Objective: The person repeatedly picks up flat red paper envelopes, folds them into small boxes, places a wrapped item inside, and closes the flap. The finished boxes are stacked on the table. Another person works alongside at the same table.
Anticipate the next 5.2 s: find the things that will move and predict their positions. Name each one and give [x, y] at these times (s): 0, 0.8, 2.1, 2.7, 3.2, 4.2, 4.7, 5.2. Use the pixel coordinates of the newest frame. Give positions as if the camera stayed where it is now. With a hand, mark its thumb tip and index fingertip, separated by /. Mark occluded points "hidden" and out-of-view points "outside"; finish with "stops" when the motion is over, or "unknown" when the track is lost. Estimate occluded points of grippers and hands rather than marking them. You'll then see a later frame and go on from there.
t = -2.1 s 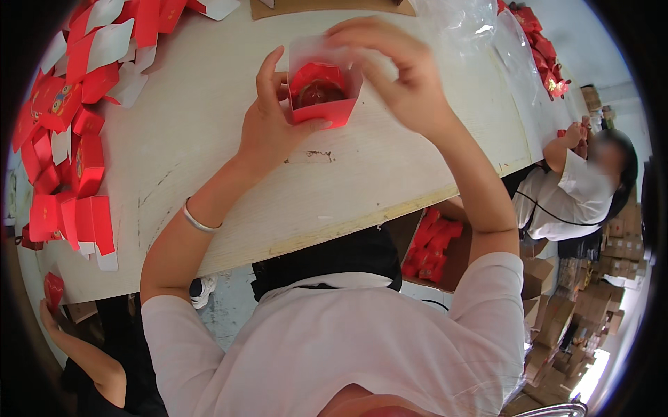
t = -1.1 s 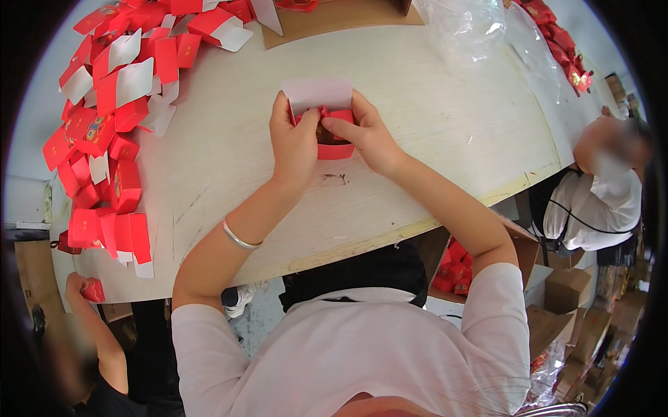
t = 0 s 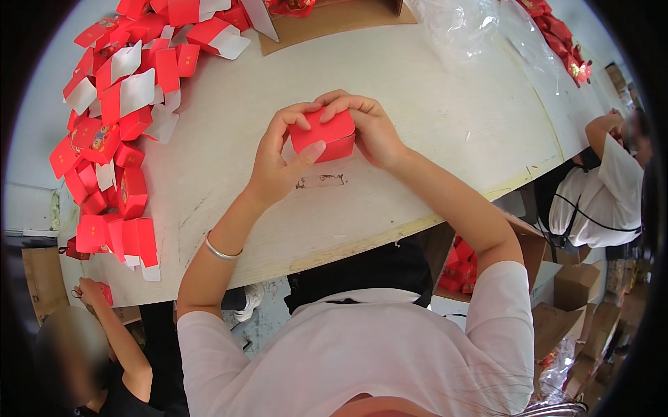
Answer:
red paper gift box: [217, 38] [217, 38] [233, 45] [274, 162] [288, 181] [335, 139] [327, 139] [335, 133]
red foil snack packet: hidden hidden hidden [298, 31] [346, 49] [324, 112] [321, 123] [328, 130]
left hand: [313, 140]/[310, 122] [313, 151]/[324, 131] [227, 74]/[222, 77] [289, 180]/[272, 117] [301, 202]/[278, 144] [345, 157]/[317, 115] [348, 156]/[321, 117] [346, 154]/[315, 118]
right hand: [341, 122]/[324, 116] [343, 146]/[322, 120] [312, 6]/outside [307, 20]/[322, 13] [355, 43]/[357, 31] [363, 122]/[344, 105] [350, 167]/[330, 134] [366, 102]/[356, 93]

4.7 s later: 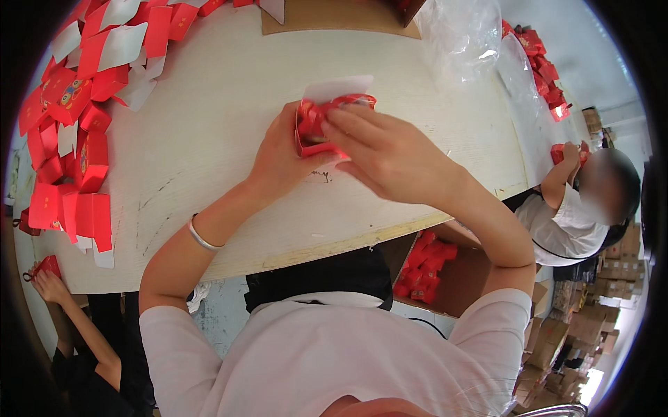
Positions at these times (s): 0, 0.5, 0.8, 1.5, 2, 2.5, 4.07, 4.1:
red paper gift box: [318, 133] [327, 129] [326, 127] [322, 132] [321, 141] [318, 144] [456, 275] [456, 275]
left hand: [337, 154]/[315, 110] [336, 152]/[308, 109] [325, 136]/[307, 96] [299, 133]/[298, 129] [313, 154]/[322, 113] [314, 150]/[324, 117] [100, 225]/[78, 204] [103, 231]/[79, 211]
right hand: [344, 166]/[331, 129] [384, 107]/[372, 94] [347, 101]/[333, 86] [345, 130]/[329, 114] [340, 153]/[327, 115] [333, 147]/[327, 118] [484, 233]/[470, 200] [481, 219]/[468, 188]

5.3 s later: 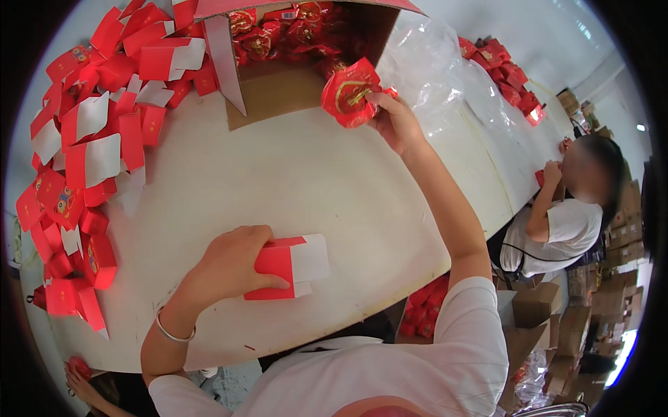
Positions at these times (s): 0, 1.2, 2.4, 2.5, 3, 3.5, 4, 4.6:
red paper gift box: [282, 267] [300, 248] [289, 255] [292, 253] [307, 250] [309, 257] [311, 260] [308, 273]
red foil snack packet: [352, 94] [295, 230] [290, 240] [293, 238] [305, 222] [306, 228] [308, 225] [304, 236]
left hand: [281, 286]/[268, 244] [318, 243]/[289, 216] [318, 249]/[290, 220] [319, 250]/[292, 221] [319, 248]/[291, 209] [311, 247]/[309, 220] [314, 248]/[303, 235] [308, 249]/[289, 202]
right hand: [368, 93]/[363, 86] [340, 225]/[331, 226] [322, 249]/[310, 235] [316, 260]/[306, 236] [347, 208]/[345, 194] [337, 222]/[338, 219] [341, 228]/[344, 229] [318, 216]/[308, 202]

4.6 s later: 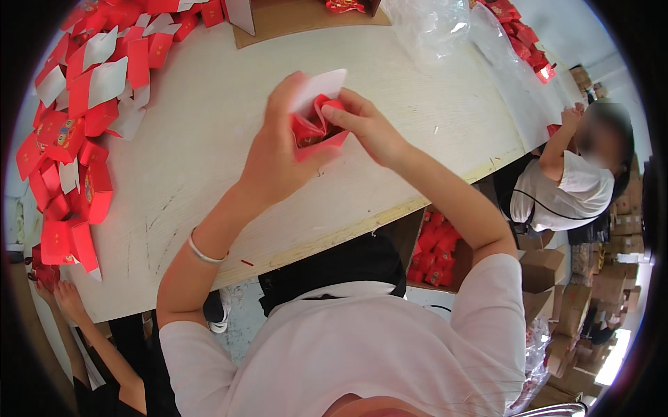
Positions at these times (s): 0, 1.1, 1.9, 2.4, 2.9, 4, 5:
red paper gift box: [318, 125] [315, 141] [315, 143] [313, 141] [471, 236] hidden hidden
red paper gift box: hidden hidden hidden hidden [106, 33] [185, 91] [294, 138]
red foil snack packet: [344, 5] [344, 5] [344, 5] [344, 5] [344, 5] [344, 67] [334, 131]
left hand: [318, 129]/[298, 81] [298, 135]/[302, 134] [304, 150]/[309, 129] [306, 162]/[300, 153] outside [166, 124]/[182, 84] [314, 153]/[279, 103]
right hand: [328, 104]/[317, 98] [330, 124]/[314, 113] [337, 143]/[314, 121] [332, 157]/[315, 130] [486, 213]/[476, 189] [345, 83]/[341, 36] [342, 115]/[339, 107]

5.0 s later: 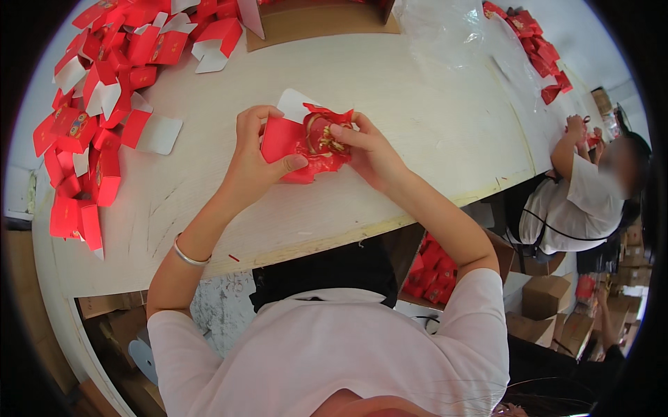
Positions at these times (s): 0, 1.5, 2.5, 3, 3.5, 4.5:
red paper gift box: [288, 144] [326, 147] [313, 148] [311, 153] [308, 150] [304, 155]
red foil snack packet: [327, 139] [310, 132] [301, 150] hidden hidden hidden
left hand: [305, 160]/[277, 108] [332, 171]/[317, 135] [292, 149]/[299, 114] [298, 142]/[303, 130] [301, 160]/[302, 135] [291, 183]/[297, 152]
right hand: [334, 123]/[336, 115] [352, 138]/[351, 137] [328, 119]/[315, 114] [331, 138]/[316, 126] [335, 153]/[312, 135] [331, 177]/[313, 154]

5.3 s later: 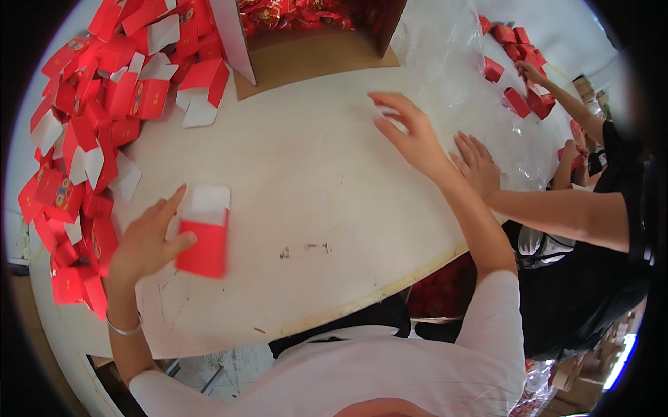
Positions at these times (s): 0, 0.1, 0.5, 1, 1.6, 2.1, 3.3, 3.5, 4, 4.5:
red paper gift box: [204, 238] [233, 259] [278, 296] [271, 261] [313, 267] [312, 311] [322, 217] stops
red foil snack packet: hidden hidden [323, 17] [330, 145] [315, 208] [310, 238] [311, 202] [317, 213] [312, 216] [323, 210]
left hand: [192, 251]/[176, 186] [204, 263]/[185, 195] [274, 308]/[255, 267] [250, 243]/[233, 211] [311, 276]/[287, 223] [311, 281]/[315, 237] [333, 235]/[315, 180] [331, 237]/[313, 179] [335, 234]/[308, 169] [337, 237]/[313, 173]
right hand: [378, 121]/[374, 96] [351, 74]/[356, 51] [328, 35]/[322, 23] [346, 142]/[340, 105] [321, 216]/[326, 179] [321, 244]/[319, 225] [349, 201]/[344, 194] [351, 205]/[344, 199] [350, 211]/[344, 207] [352, 214]/[353, 201]

